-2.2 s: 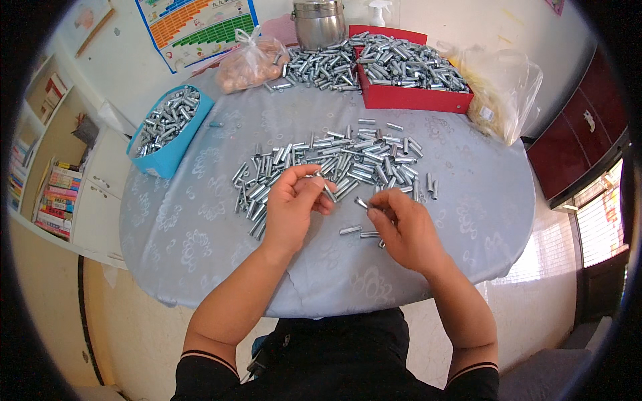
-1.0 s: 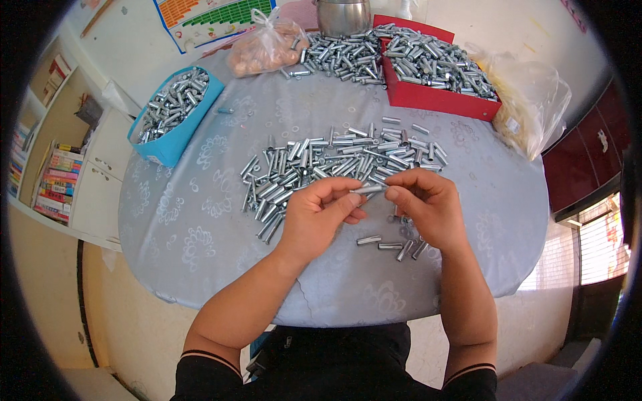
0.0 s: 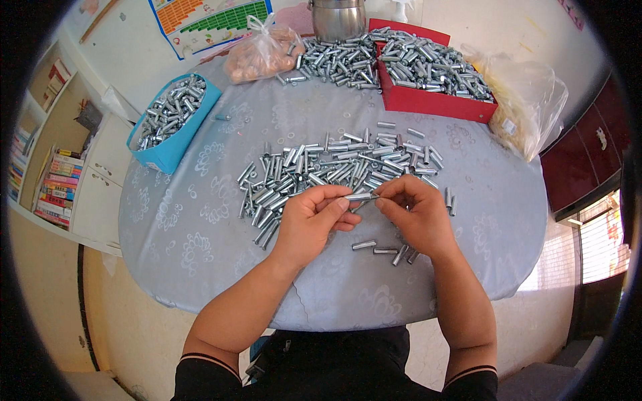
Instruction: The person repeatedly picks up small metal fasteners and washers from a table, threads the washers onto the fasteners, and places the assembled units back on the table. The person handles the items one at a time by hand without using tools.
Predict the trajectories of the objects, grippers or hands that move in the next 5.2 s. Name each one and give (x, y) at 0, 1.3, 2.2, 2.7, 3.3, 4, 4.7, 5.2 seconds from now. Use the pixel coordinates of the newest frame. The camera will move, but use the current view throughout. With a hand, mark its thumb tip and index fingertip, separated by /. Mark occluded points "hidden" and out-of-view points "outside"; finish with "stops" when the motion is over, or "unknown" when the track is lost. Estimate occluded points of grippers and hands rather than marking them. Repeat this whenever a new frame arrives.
metal sleeve fastener: (359, 196) (370, 207) (373, 211) (368, 210) (314, 175) (287, 170) (329, 193) (335, 200)
small metal washer: (376, 195) hidden (387, 209) (382, 209) hidden hidden (342, 191) (345, 194)
small metal nut: hidden hidden hidden hidden (300, 230) (310, 232) (349, 190) (355, 196)
left hand: (343, 201)/(351, 191) (357, 213)/(366, 201) (358, 217)/(367, 207) (351, 215)/(362, 205) (297, 181)/(307, 170) (270, 176)/(279, 166) (315, 199)/(323, 189) (321, 205)/(329, 194)
right hand: (382, 202)/(385, 197) (425, 232)/(421, 225) (396, 217)/(400, 212) (391, 214)/(393, 206) (363, 199)/(361, 192) (319, 235)/(318, 230) (356, 198)/(352, 186) (358, 196)/(360, 204)

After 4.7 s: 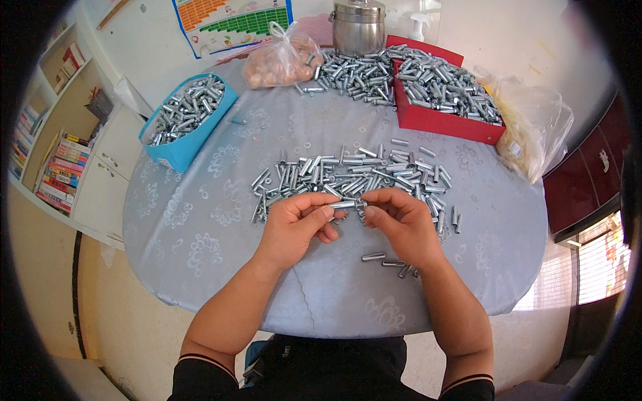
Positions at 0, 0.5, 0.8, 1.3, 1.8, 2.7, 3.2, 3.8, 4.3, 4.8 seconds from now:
left hand: (329, 209)/(337, 200) (335, 216)/(343, 206) (332, 213)/(340, 203) (334, 215)/(342, 203) (332, 215)/(341, 205) (334, 218)/(343, 207) (338, 220)/(345, 208) (313, 197)/(318, 187) (314, 198)/(319, 191) (328, 225)/(327, 216)
right hand: (369, 211)/(365, 200) (371, 209)/(371, 218) (369, 211)/(372, 215) (373, 205)/(373, 214) (368, 216)/(369, 212) (365, 218)/(369, 214) (367, 215)/(364, 207) (441, 154)/(432, 127) (436, 165)/(422, 161) (398, 210)/(398, 209)

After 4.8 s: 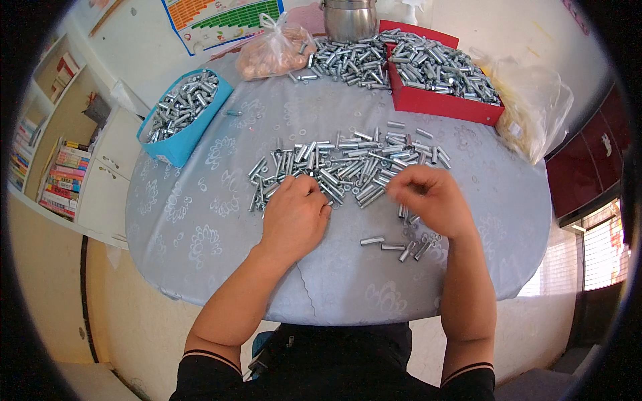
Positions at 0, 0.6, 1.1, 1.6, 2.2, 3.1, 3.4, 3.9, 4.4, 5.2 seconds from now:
metal bolt: hidden (328, 189) (331, 185) (332, 185) (337, 188) (364, 197) (373, 209) (380, 212) hidden hidden
metal sleeve fastener: hidden hidden (361, 187) (355, 187) (359, 186) (347, 196) (355, 205) (364, 208) (369, 201) (326, 173)
left hand: (326, 210)/(324, 201) (318, 184)/(319, 171) (314, 180)/(317, 172) (317, 183)/(320, 174) (324, 188)/(330, 182) (337, 202)/(342, 189) (343, 209)/(349, 196) (350, 209)/(355, 201) (355, 205)/(360, 197) (313, 180)/(318, 171)
right hand: (396, 192)/(395, 191) (366, 211)/(366, 201) (370, 191)/(373, 178) (366, 194)/(371, 185) (371, 191)/(374, 183) (398, 202)/(396, 196) (412, 233)/(407, 229) (410, 219)/(409, 211) (388, 210)/(390, 200) (356, 211)/(351, 205)

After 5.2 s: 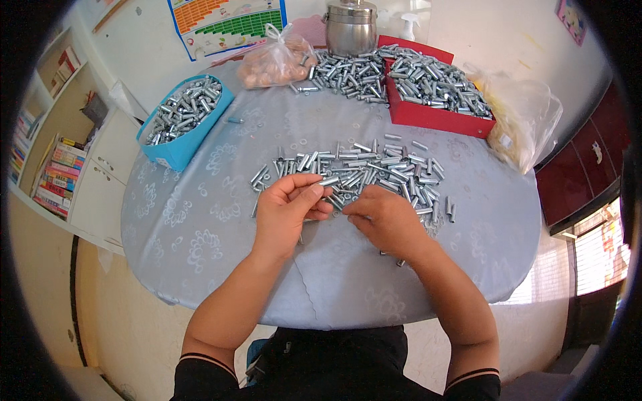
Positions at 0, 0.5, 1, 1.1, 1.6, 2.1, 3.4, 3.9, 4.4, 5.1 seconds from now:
metal sleeve fastener: (329, 181) (326, 185) (329, 187) (332, 190) (337, 194) (342, 197) (335, 191) (325, 184) (324, 186) (338, 195)
left hand: (317, 188)/(321, 179) (315, 191)/(318, 182) (317, 193)/(321, 184) (320, 195)/(324, 187) (327, 198)/(331, 190) (329, 202)/(335, 192) (322, 196)/(329, 187) (310, 189)/(316, 181) (310, 190)/(316, 182) (324, 199)/(331, 190)
right hand: (356, 218)/(351, 213) (351, 220)/(351, 217) (362, 209)/(361, 205) (363, 200)/(363, 198) (362, 195)/(363, 194) (362, 194)/(362, 188) (394, 208)/(394, 206) (366, 205)/(369, 200) (361, 202)/(366, 197) (359, 200)/(365, 191)

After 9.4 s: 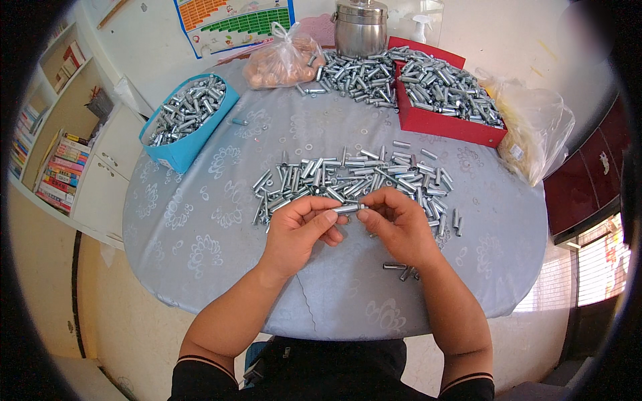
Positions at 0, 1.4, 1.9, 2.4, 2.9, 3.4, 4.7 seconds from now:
metal bolt: hidden hidden hidden hidden hidden (320, 196) (340, 203)
metal sleeve fastener: hidden hidden hidden hidden hidden (352, 212) (379, 191)
left hand: (331, 213)/(339, 203) (304, 195)/(310, 187) (328, 210)/(335, 189) (333, 216)/(338, 202) (337, 220)/(341, 211) (319, 193)/(322, 176) (338, 214)/(341, 201)
right hand: (361, 215)/(365, 207) (421, 171)/(412, 146) (434, 166)/(422, 164) (416, 171)/(406, 176) (405, 178)/(396, 180) (365, 219)/(362, 208) (389, 189)/(382, 178)

